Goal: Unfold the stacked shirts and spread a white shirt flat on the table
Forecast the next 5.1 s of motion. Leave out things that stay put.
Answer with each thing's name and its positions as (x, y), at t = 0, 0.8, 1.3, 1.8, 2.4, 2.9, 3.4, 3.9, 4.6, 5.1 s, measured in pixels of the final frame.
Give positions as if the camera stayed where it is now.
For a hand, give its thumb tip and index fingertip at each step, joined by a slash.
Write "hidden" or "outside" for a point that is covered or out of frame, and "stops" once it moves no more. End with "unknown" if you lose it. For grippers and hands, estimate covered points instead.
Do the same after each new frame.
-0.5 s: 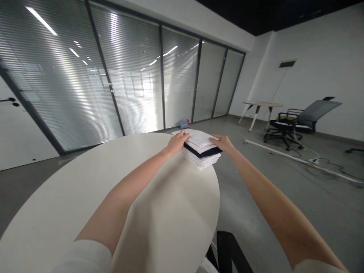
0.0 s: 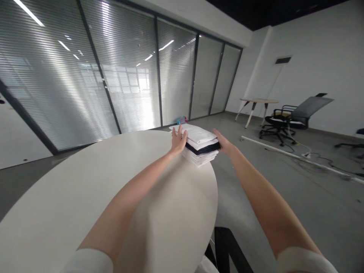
white shirt: (196, 136) (192, 136) (154, 131) (151, 130) (146, 129) stops
navy buttoned shirt: (200, 149) (196, 149) (157, 143) (154, 142) (150, 141) stops
stack of folded white shirts: (200, 158) (198, 158) (159, 150) (156, 149) (152, 149) stops
left hand: (186, 131)/(181, 126) (185, 137)/(175, 134) unknown
right hand: (212, 129)/(206, 137) (203, 136)/(201, 140) (164, 132)/(164, 135) unknown

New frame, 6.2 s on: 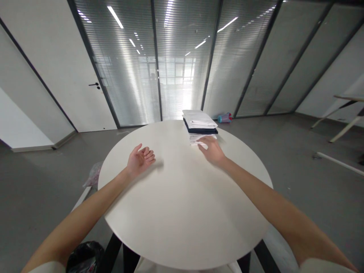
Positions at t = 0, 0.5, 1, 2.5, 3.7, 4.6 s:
white shirt: (199, 120) (199, 120) (198, 119) (132, 121) (188, 146) (185, 145)
navy buttoned shirt: (201, 130) (201, 131) (199, 131) (133, 130) stops
stack of folded white shirts: (200, 138) (201, 138) (198, 138) (134, 146) stops
left hand: (144, 142)/(142, 155) (154, 132)/(157, 139) (184, 122)/(190, 124) (123, 120)/(125, 118) (179, 161)/(179, 157) (163, 146)/(168, 145)
right hand: (198, 144)/(195, 142) (213, 124)/(211, 127) (209, 126)/(206, 126) (142, 122)/(144, 124) (198, 138)/(197, 139) (202, 149)/(202, 146)

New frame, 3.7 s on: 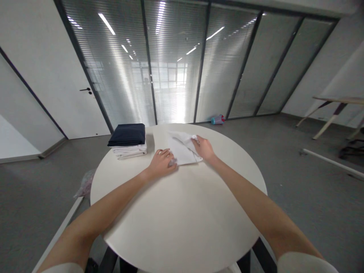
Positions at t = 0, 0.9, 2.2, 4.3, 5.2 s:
white shirt: (183, 149) (180, 148) (191, 156) (200, 171) (195, 177)
left hand: (175, 164)/(175, 160) (159, 150)/(163, 149) (174, 165)/(170, 159) (188, 171)/(197, 171) unknown
right hand: (192, 141)/(192, 142) (197, 151)/(197, 149) (192, 152)/(191, 152) unknown

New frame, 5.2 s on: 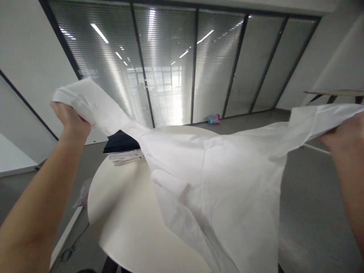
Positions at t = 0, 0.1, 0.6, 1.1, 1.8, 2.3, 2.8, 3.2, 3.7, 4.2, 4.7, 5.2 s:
white shirt: (191, 177) (190, 178) (184, 185) (168, 188) (172, 168) (174, 160) (174, 180) (186, 132) (182, 148) (178, 138) stops
navy buttoned shirt: (121, 142) (121, 142) (121, 142) (121, 142) (121, 142) (121, 142) (121, 142) (121, 142) (123, 140) (124, 134) (159, 144) (181, 167)

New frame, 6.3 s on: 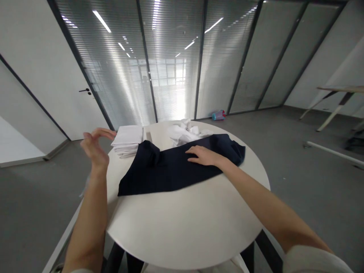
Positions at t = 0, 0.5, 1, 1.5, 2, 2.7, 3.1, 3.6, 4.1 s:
navy buttoned shirt: (179, 165) (178, 166) (180, 183) (182, 183) (187, 177) (194, 175) (191, 164) hidden hidden
left hand: (83, 132)/(114, 141) (164, 176)/(167, 182) (167, 173)/(171, 172) (165, 167)/(170, 162) (173, 162)/(173, 151) (170, 157)/(172, 151) (146, 136)/(148, 133) (152, 140)/(152, 140) (152, 142)/(153, 143)
right hand: (189, 159)/(184, 154) (195, 173)/(192, 177) (187, 167)/(182, 153) (189, 159)/(185, 153) (199, 138)/(196, 136) (218, 131)/(211, 131) (236, 105)/(233, 112) unknown

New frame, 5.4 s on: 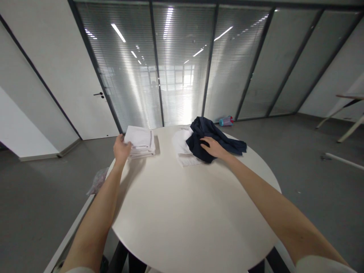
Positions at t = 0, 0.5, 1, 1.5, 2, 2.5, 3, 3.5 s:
white shirt: (139, 138) (137, 133) (190, 151) (195, 167) (193, 167) (191, 174) (189, 166) (191, 175)
left hand: (129, 143)/(122, 135) (133, 138)/(136, 133) (181, 176)/(186, 164) (173, 162)/(183, 158) (165, 165)/(172, 166) (136, 174)/(142, 174) (185, 182)/(187, 174) (189, 232)/(191, 229)
right hand: (201, 144)/(199, 140) (201, 144)/(199, 140) (193, 146)/(192, 140) (200, 147)/(195, 146) (198, 155)/(206, 161) (234, 149)/(237, 155) (198, 133)/(193, 132) (189, 157)/(184, 145)

